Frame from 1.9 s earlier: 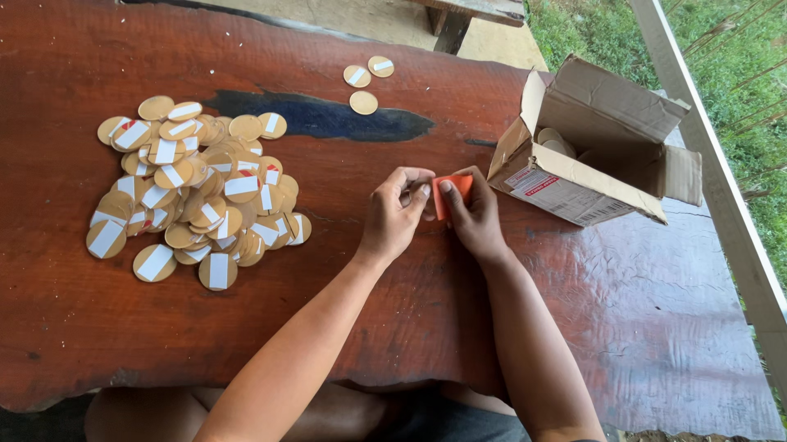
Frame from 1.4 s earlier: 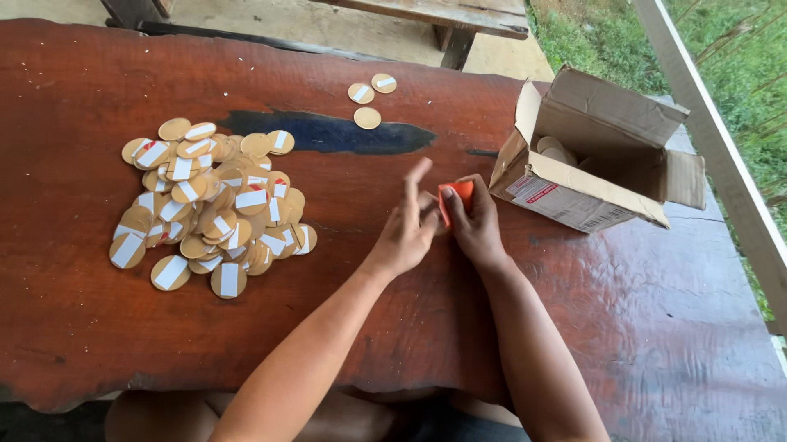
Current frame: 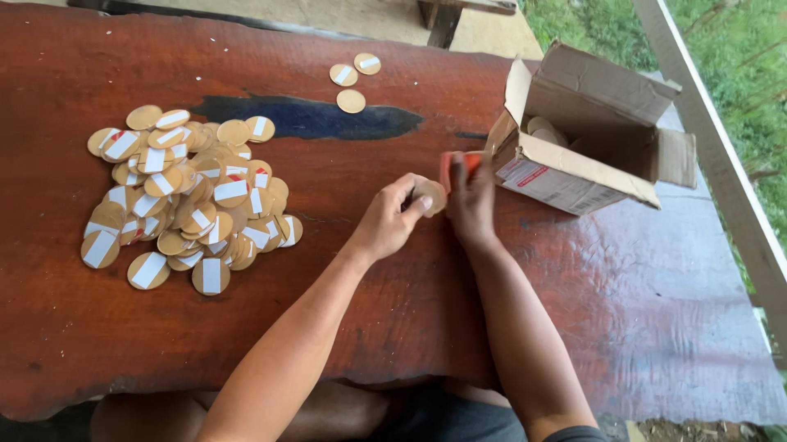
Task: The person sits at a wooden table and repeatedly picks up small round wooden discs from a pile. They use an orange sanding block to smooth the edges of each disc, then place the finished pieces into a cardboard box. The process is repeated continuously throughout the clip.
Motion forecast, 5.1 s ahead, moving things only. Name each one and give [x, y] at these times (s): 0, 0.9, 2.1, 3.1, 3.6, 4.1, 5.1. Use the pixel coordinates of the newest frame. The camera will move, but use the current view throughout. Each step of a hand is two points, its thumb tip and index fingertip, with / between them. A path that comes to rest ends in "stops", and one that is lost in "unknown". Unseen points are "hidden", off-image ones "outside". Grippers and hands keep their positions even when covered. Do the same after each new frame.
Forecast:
orange sanding block: [460, 168] [461, 177] [437, 186] [432, 206] [434, 194] [446, 197] [461, 172]
round wooden disc: [234, 133] [234, 133] [408, 199] [407, 206] [408, 208] [410, 205] [433, 197]
left hand: [433, 197]/[439, 194] [362, 50]/[356, 63] [415, 193]/[420, 184] [420, 213]/[423, 212] [414, 214]/[414, 213] [415, 206]/[420, 214] [432, 183]/[420, 206]
right hand: [461, 153]/[464, 164] [463, 159]/[460, 166] [427, 175]/[441, 171] [426, 194]/[434, 188] [426, 183]/[438, 186] [439, 181]/[440, 191] [450, 165]/[447, 186]

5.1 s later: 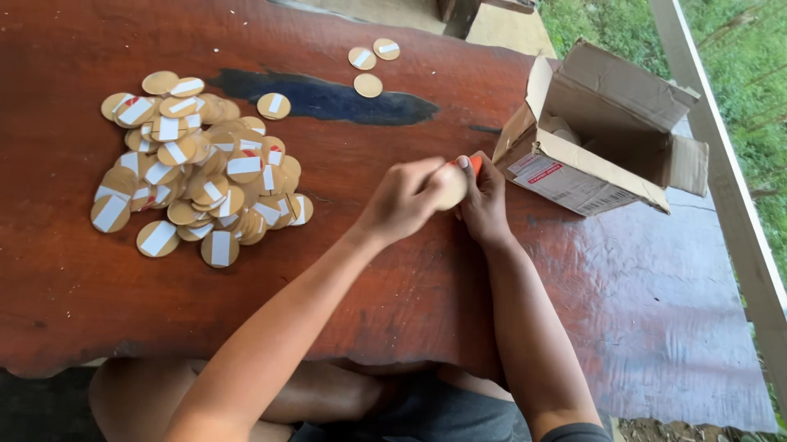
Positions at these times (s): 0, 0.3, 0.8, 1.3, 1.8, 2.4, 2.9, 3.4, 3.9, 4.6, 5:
orange sanding block: [473, 166] [451, 175] [458, 182] [458, 181] [455, 181] [437, 193] [435, 193] [431, 195] [433, 193] [443, 189] [453, 178]
round wooden disc: [273, 106] [273, 106] [280, 104] [319, 103] [385, 143] [385, 183] [386, 182] [388, 176] [395, 172] [393, 166] [397, 185]
left hand: [447, 173]/[432, 196] [588, 92]/[593, 118] [287, 95]/[276, 89] [308, 102]/[314, 108] [372, 150]/[383, 137] [380, 181]/[380, 181] [379, 179]/[380, 179] [386, 168]/[387, 173] [388, 169]/[399, 157] [378, 163]/[388, 143] [388, 177]/[396, 169]
right hand: [463, 158]/[458, 179] [458, 149]/[457, 172] [457, 160]/[463, 184] [461, 159]/[455, 184] [457, 161]/[451, 183] [436, 175]/[433, 180] [430, 178]/[429, 182] [429, 182]/[428, 182] [430, 179]/[429, 179] [445, 174]/[446, 181] [440, 172]/[450, 167]

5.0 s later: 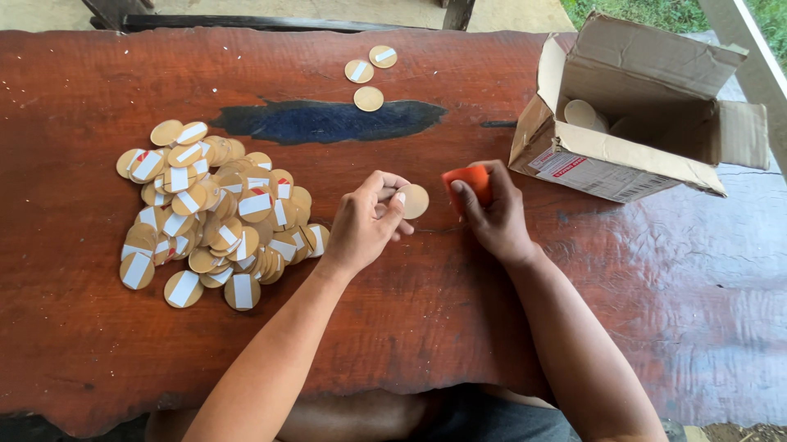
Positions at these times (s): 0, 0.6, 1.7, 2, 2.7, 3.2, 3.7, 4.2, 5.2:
orange sanding block: [467, 188] [449, 203] [446, 197] [450, 196] [467, 194] [455, 196] [454, 197] [458, 193] [489, 164]
round wooden disc: [411, 201] [416, 207] [393, 189] [374, 189] [600, 119] stops
round wooden disc: [184, 155] [184, 155] [184, 155] [184, 155] [184, 155] [180, 156] [190, 145] [399, 183] [434, 200]
left hand: [399, 198]/[406, 188] [416, 205]/[415, 192] [395, 197]/[403, 186] [370, 167]/[388, 188] [549, 55]/[546, 62] [179, 164]/[180, 156] [166, 144]/[184, 136] [390, 190]/[392, 177] [429, 202]/[436, 191]
right hand: [452, 185]/[463, 176] [432, 202]/[442, 200] [436, 201]/[433, 191] [439, 200]/[433, 194] [450, 196]/[452, 198] [444, 193]/[437, 191] [441, 192]/[435, 188] [444, 186]/[445, 181] [470, 159]/[475, 153]

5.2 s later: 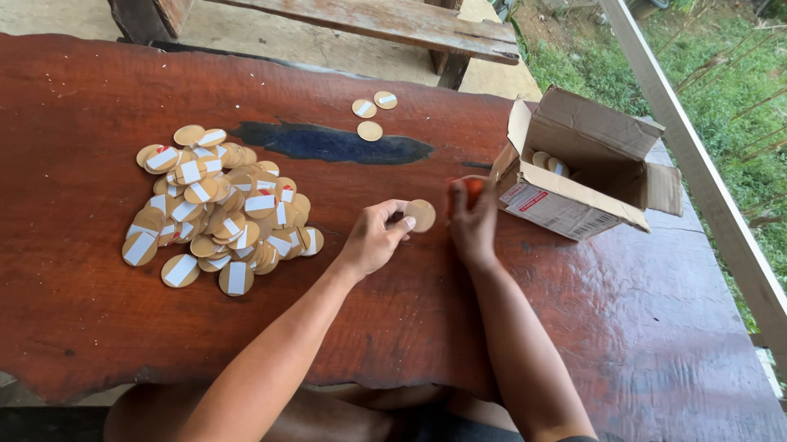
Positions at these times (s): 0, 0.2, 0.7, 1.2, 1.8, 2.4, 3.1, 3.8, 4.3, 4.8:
orange sanding block: [467, 193] [436, 212] [454, 203] [450, 199] [449, 204] [448, 206] [441, 207] [425, 227] [458, 206] [440, 213]
round wooden disc: [419, 216] [413, 210] [415, 198] [567, 143] hidden hidden hidden hidden hidden hidden
round wooden disc: [188, 135] [188, 135] [188, 135] [188, 135] [193, 137] [217, 119] [412, 215] [408, 211] [416, 215] [415, 214]
left hand: [415, 217]/[421, 210] [410, 214]/[415, 204] [408, 205]/[405, 185] [565, 131]/[554, 103] [174, 140]/[183, 136] [204, 111]/[207, 106] [409, 220]/[412, 215] [406, 217]/[406, 212] [405, 218]/[409, 209] [411, 221]/[416, 209]
right hand: [452, 186]/[456, 182] [424, 209]/[435, 199] [451, 192]/[454, 191] [464, 200]/[472, 193] [446, 192]/[451, 191] [440, 195]/[444, 195] [425, 205]/[435, 198] [410, 230]/[421, 219] [444, 200]/[451, 200] [422, 214]/[426, 203]

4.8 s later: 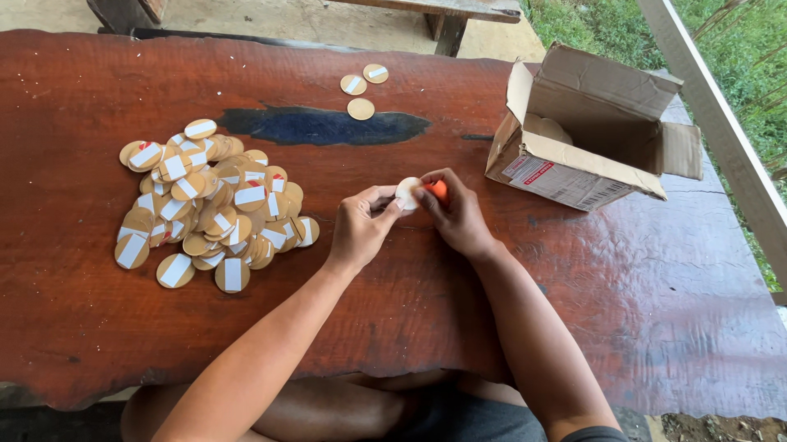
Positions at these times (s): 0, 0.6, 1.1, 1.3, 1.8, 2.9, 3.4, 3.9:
round wooden disc: [409, 193] [412, 198] [410, 192] [409, 197] [409, 202] [410, 208] [406, 207] [411, 216]
left hand: [404, 201]/[409, 188] [403, 206]/[406, 188] [400, 199]/[406, 179] [402, 204]/[403, 185] [404, 205]/[406, 190] [404, 204]/[406, 185] [404, 207]/[397, 178] [421, 228]/[415, 183]

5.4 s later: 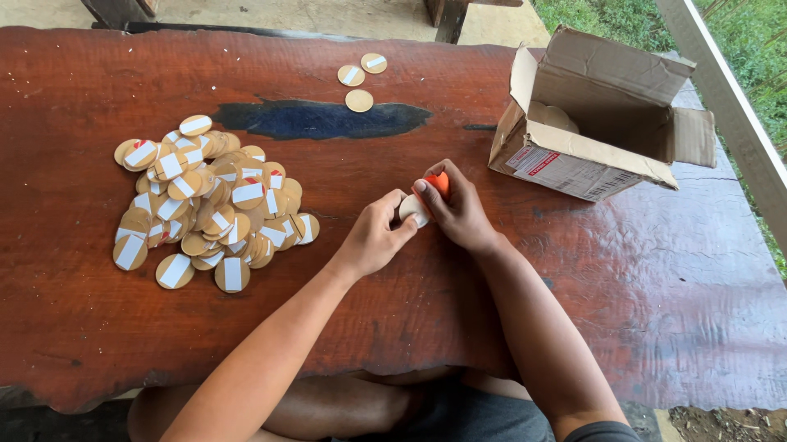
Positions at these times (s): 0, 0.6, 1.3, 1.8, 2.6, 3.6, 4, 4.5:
orange sanding block: [435, 184] [436, 190] [443, 181] [431, 187] [446, 177] [446, 178] [448, 174] [431, 174]
round wooden disc: [414, 211] [400, 193] [403, 197] [402, 191] [410, 195] [411, 199] [426, 172] hidden
left hand: [413, 217]/[412, 217] [403, 208]/[402, 207] [405, 210]/[405, 201] [407, 203]/[413, 197] [412, 208]/[413, 200] [404, 205]/[407, 207] [426, 159]/[420, 177] [576, 87]/[560, 95]
right hand: [420, 183]/[423, 183] [418, 192]/[425, 188] [433, 177]/[439, 174] [415, 191]/[427, 173] [435, 167]/[442, 159] [437, 164]/[450, 155] [434, 175]/[440, 162] [467, 172]/[472, 165]

